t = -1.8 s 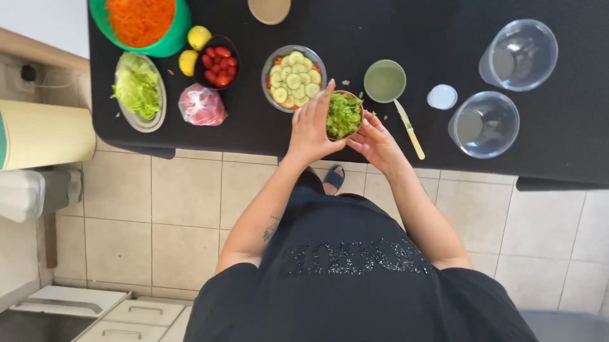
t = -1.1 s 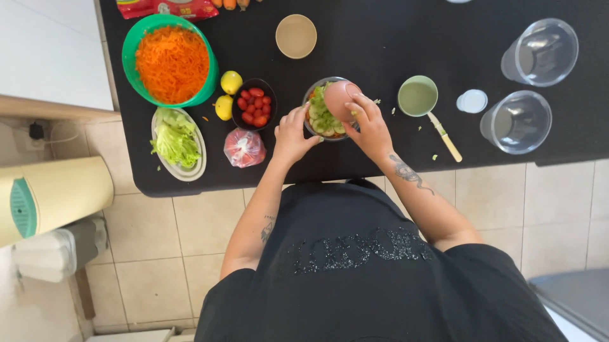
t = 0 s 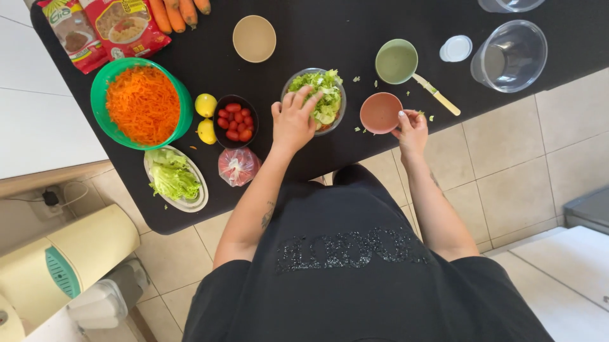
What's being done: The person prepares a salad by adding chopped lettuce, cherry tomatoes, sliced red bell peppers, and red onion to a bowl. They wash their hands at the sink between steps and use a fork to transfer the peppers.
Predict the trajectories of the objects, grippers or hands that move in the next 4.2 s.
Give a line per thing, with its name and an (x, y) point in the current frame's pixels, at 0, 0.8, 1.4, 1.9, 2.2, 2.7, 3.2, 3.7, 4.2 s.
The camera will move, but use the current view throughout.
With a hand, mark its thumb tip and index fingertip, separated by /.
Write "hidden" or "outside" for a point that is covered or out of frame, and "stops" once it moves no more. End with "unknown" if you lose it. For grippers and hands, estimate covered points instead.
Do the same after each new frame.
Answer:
chopped lettuce: (320, 95) (314, 103) (311, 102) (314, 102) (312, 101) (313, 100) (310, 104) (314, 101) (314, 101)
left hand: (310, 120)/(319, 97) (296, 121)/(301, 96) (295, 116)/(295, 96) (292, 113)/(296, 95) (305, 118)/(307, 108) (297, 128)/(305, 121) (286, 101)/(292, 87) (281, 113)/(283, 104) (297, 119)/(298, 109)
right hand: (402, 111)/(406, 112) (335, 85)/(334, 89) (331, 107)/(326, 104) (341, 100)/(342, 101) (334, 109)/(337, 109) (339, 124)/(335, 124) (330, 94)/(325, 89) (355, 95)/(345, 89) (370, 98)/(370, 87)

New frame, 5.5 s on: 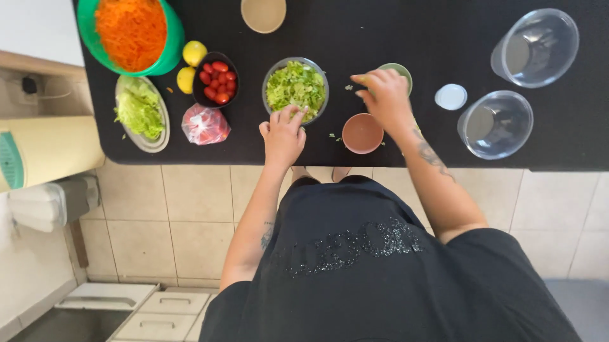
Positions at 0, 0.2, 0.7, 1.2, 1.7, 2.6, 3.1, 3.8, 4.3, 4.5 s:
small pink bowl: (363, 133) (363, 133) (369, 132) (335, 149) (315, 167) (380, 112) stops
left hand: (301, 129)/(306, 114) (315, 129)/(318, 114) (354, 132)/(346, 122) (319, 159)/(314, 149) (302, 181)/(296, 173) (303, 263)/(306, 258) outside outside outside outside
right hand: (359, 94)/(355, 82) (403, 109)/(405, 100) (410, 154)/(412, 144) (378, 121)/(378, 119) (335, 124)/(329, 117) (296, 211)/(288, 213) outside outside outside outside

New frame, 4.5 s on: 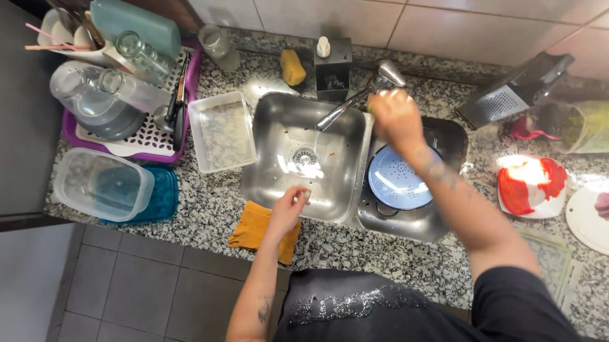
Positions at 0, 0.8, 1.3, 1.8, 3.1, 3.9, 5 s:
left hand: (307, 195)/(310, 192) (320, 136)/(318, 133) (317, 136)/(316, 132) (319, 180)/(319, 171) outside outside outside
right hand: (379, 107)/(375, 102) (323, 154)/(327, 154) (322, 139)/(324, 132) (405, 122)/(392, 99) outside outside outside

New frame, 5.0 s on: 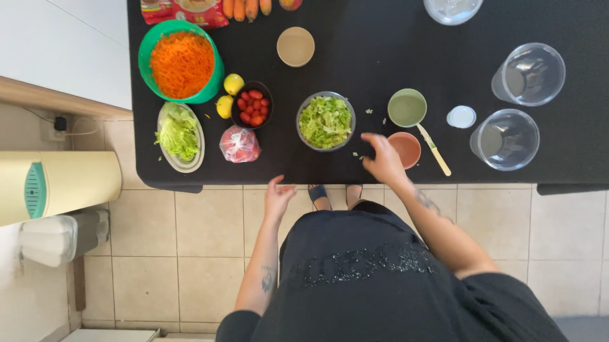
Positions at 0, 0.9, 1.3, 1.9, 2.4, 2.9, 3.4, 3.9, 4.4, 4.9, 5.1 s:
left hand: (297, 190)/(283, 176) outside outside outside outside outside outside outside outside outside outside
right hand: (367, 159)/(361, 136) (259, 310)/(250, 319) outside outside outside outside outside outside outside outside outside

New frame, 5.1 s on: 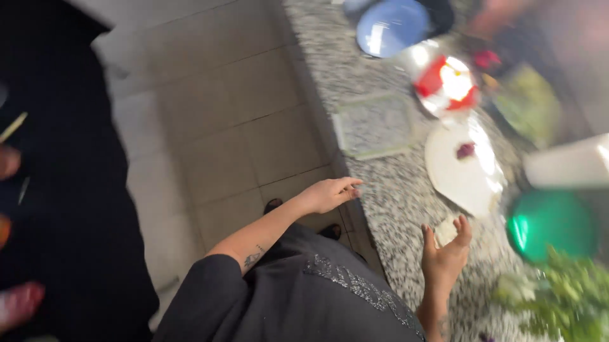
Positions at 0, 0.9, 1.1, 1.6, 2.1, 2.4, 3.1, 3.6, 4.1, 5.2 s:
left hand: (361, 192)/(363, 181) (97, 273)/(101, 267) (87, 263)/(97, 261) (63, 248)/(75, 250) (72, 241)/(85, 248) (58, 224)/(80, 226) (53, 244)/(71, 245) (65, 247)/(76, 246) outside outside
right hand: (426, 228)/(459, 218) (88, 204)/(73, 192) (64, 170)/(51, 166) outside outside outside outside outside outside (1, 225)/outside

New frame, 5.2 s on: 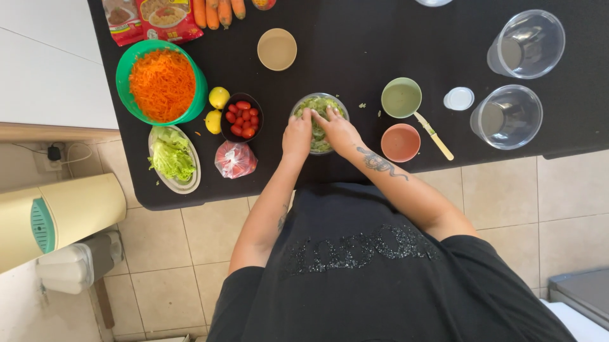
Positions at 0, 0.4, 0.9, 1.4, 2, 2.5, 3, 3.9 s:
cherry tomatoes: hidden hidden hidden hidden hidden hidden (244, 133) (276, 106)
left hand: (307, 138)/(306, 115) (307, 140)/(306, 116) (305, 142)/(302, 120) (304, 142)/(303, 121) (308, 139)/(305, 120) (303, 146)/(297, 126) (267, 208)/(257, 200) (252, 135)/(251, 130)
right hand: (328, 140)/(314, 110) (326, 124)/(324, 110) (324, 95)/(329, 92) (324, 89)/(331, 82) (329, 144)/(316, 114) (329, 142)/(316, 115) (248, 135)/(243, 128) (279, 114)/(279, 94)

